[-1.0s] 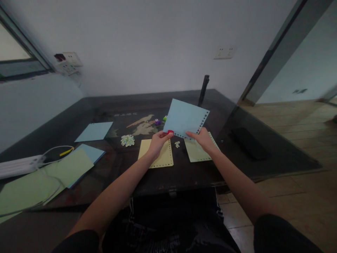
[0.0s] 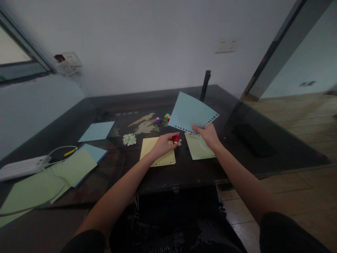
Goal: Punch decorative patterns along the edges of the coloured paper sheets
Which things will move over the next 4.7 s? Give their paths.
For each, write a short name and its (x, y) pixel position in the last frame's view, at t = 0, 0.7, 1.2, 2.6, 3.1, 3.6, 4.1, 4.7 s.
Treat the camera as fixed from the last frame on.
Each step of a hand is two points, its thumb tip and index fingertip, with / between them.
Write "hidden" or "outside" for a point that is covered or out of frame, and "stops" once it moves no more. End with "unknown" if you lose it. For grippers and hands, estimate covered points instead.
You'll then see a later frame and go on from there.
blue paper sheet with punched edges: (192, 113) (204, 105) (216, 100) (181, 122) (190, 124) (205, 141) (205, 144) (207, 145)
red craft punch: (175, 139) (174, 134) (179, 123) hidden hidden (182, 122) stops
left hand: (178, 144)/(180, 133) (177, 136)/(177, 130) (182, 126)/(182, 122) (168, 128)/(167, 129) (176, 129)/(171, 127) (191, 144)/(189, 143) (192, 147)/(191, 146) (190, 140)/(190, 137)
right hand: (192, 127)/(193, 122) (202, 119)/(203, 115) (209, 115)/(209, 112) (189, 130)/(189, 129) (203, 121)/(204, 115) (216, 137)/(215, 133) (216, 140)/(214, 137) (220, 137)/(218, 133)

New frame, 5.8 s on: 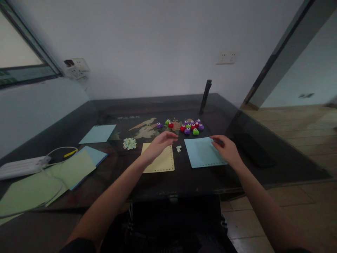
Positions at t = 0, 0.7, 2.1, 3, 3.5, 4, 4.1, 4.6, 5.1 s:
yellow paper sheet with punched edges: (158, 158) (158, 158) (155, 157) (157, 146) (161, 143) (162, 142) (162, 143) (157, 147) (137, 123)
left hand: (172, 141)/(175, 137) (153, 152)/(152, 142) (153, 152)/(153, 142) (151, 141)/(152, 140) (158, 152)/(158, 155) (158, 153)/(156, 157) (159, 153)/(155, 157) (153, 157)/(152, 159) (146, 137)/(146, 139)
right hand: (213, 143)/(210, 139) (166, 150)/(167, 144) (166, 150)/(167, 143) (171, 136)/(171, 133) (175, 131)/(175, 130) (176, 130)/(176, 130) (176, 131)/(176, 130) (173, 133)/(174, 137) (170, 127)/(171, 124)

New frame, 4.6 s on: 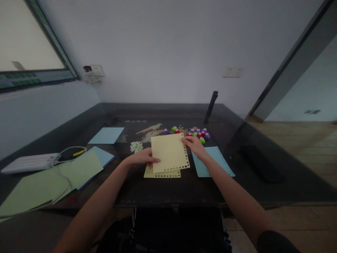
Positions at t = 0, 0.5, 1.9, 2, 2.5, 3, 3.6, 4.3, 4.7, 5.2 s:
yellow paper sheet with punched edges: (170, 153) (152, 128) (174, 130) (174, 130) (175, 129) (175, 130) (176, 130) (180, 132) stops
red craft punch: (177, 131) (177, 132) (186, 150) stops
left hand: (160, 162)/(158, 164) (154, 141)/(154, 144) (174, 146)/(175, 149) (174, 147)/(175, 150) (174, 147)/(174, 151) (175, 148)/(175, 151) (175, 148)/(175, 150) (177, 151)/(177, 154) stops
right hand: (181, 140)/(181, 144) (176, 134)/(178, 131) (186, 150)/(184, 145) (185, 151)/(184, 146) (185, 152)/(184, 147) (185, 152)/(186, 146) (185, 153)/(186, 148) (184, 155)/(186, 152) stops

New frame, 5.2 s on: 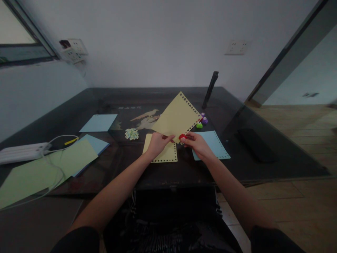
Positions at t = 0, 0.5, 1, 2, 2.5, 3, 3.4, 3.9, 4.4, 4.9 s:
yellow paper sheet with punched edges: (177, 117) (178, 118) (178, 118) (180, 119) (179, 118) (173, 115) (169, 114) (166, 113) (162, 110) (167, 113)
red craft punch: (182, 137) (182, 137) (182, 137) (183, 138) (184, 137) (184, 137) (187, 136) (187, 134) (199, 127) (212, 119)
left hand: (174, 137)/(174, 140) (174, 137)/(173, 141) (174, 136)/(174, 142) (175, 137)/(174, 142) (175, 136)/(175, 144) (172, 133)/(173, 140) (170, 132)/(170, 139) (167, 131)/(167, 138) (162, 126)/(161, 128) (166, 128)/(164, 129)
right hand: (181, 140)/(182, 137) (181, 140)/(182, 138) (181, 140)/(182, 138) (181, 139)/(184, 138) (182, 139)/(183, 137) (181, 139)/(181, 135) (187, 132)/(184, 134) (183, 135)/(184, 133) (194, 132)/(193, 124) (208, 119)/(208, 121)

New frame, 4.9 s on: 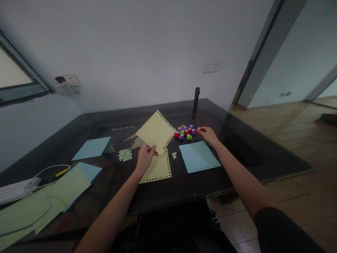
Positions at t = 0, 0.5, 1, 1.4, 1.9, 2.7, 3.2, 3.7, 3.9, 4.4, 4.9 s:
yellow paper sheet with punched edges: (156, 131) (171, 140) (180, 150) (189, 158) (199, 156) stops
red craft punch: (199, 131) (191, 136) (191, 134) (193, 132) (192, 122) (184, 126) stops
left hand: (156, 146)/(155, 146) (165, 150)/(164, 150) (171, 157)/(170, 154) (181, 169)/(182, 164) (190, 163)/(186, 153) (188, 162)/(192, 157) (193, 168)/(194, 164) (194, 172)/(198, 166) (194, 172)/(198, 165) (168, 156)/(172, 152) (147, 160)/(147, 151)
right hand: (196, 130)/(197, 132) (189, 139)/(188, 137) (188, 140)/(186, 138) (193, 136)/(192, 134) (191, 122)/(191, 121) (187, 120)/(187, 119) (203, 140)/(201, 139) (199, 143)/(198, 142) (200, 144)/(198, 142) (191, 141)/(190, 140) (164, 158)/(165, 151)

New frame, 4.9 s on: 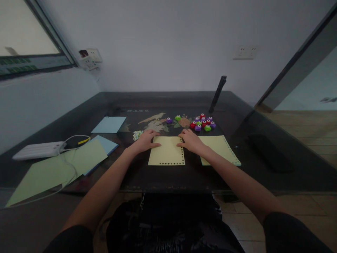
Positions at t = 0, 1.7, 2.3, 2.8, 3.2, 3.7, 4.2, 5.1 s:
yellow paper sheet with punched edges: (167, 150) (171, 132) (172, 135) (174, 129) (187, 119) (212, 113) (211, 114) (208, 116)
left hand: (160, 145)/(161, 136) (158, 135)/(158, 138) (162, 139)/(156, 146) (159, 132)/(158, 138) (163, 131)/(163, 136) (178, 124)/(179, 125) (181, 121)/(180, 119) (180, 128)/(177, 127)
right hand: (178, 145)/(179, 139) (184, 127)/(185, 130) (178, 141)/(176, 140) (179, 140)/(178, 140) (188, 133)/(187, 132) (206, 128)/(205, 127) stops

